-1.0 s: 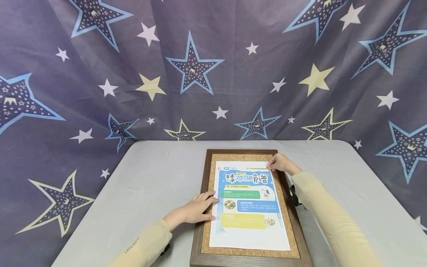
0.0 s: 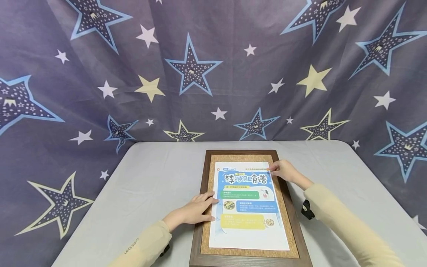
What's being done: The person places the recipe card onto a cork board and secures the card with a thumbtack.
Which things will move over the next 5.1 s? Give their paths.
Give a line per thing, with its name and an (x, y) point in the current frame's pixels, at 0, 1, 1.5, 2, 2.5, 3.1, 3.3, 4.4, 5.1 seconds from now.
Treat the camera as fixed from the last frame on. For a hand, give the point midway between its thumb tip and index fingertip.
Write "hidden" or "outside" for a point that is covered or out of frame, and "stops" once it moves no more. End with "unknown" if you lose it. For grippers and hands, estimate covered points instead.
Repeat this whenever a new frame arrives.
pink thumbtack: hidden hidden (305, 208) (305, 208) (305, 208) (305, 208) (305, 209) (292, 206) (272, 210)
right hand: (265, 172) (283, 187) (292, 198) (296, 208) (299, 209) (298, 209) (298, 209) (286, 206) (267, 209)

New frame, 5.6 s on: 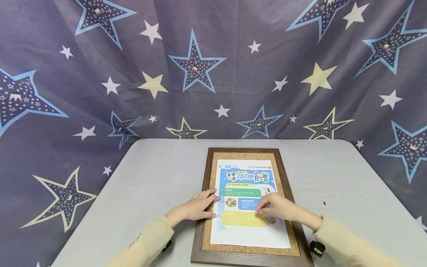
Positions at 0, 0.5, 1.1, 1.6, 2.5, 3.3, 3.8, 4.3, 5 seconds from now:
pink thumbtack: (258, 214) (243, 222) (232, 229) (226, 233) (219, 237) stops
right hand: (253, 211) (240, 219) (228, 226) (223, 231) (215, 235) stops

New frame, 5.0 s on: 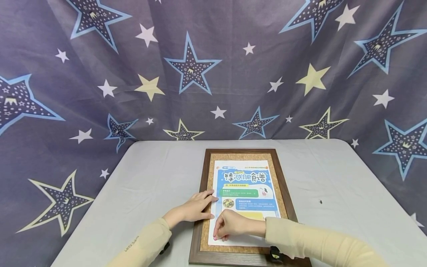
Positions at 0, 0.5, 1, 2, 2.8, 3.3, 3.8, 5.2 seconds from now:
right hand: (212, 236) (216, 233) (225, 224) (255, 204) (283, 198) (297, 196) (309, 198) (314, 203)

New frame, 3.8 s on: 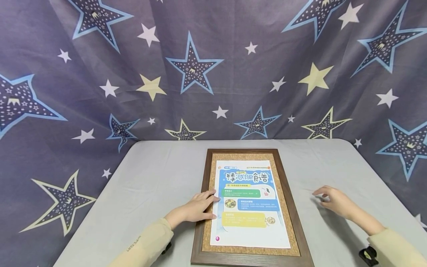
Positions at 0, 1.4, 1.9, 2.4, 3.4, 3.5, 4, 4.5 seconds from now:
black thumbtack: hidden (324, 203) (324, 204) (322, 204) (303, 210) (302, 211) (292, 216) (286, 224)
right hand: (311, 199) (317, 203) (317, 204) (316, 205) (297, 209) (296, 209) (287, 215) (282, 223)

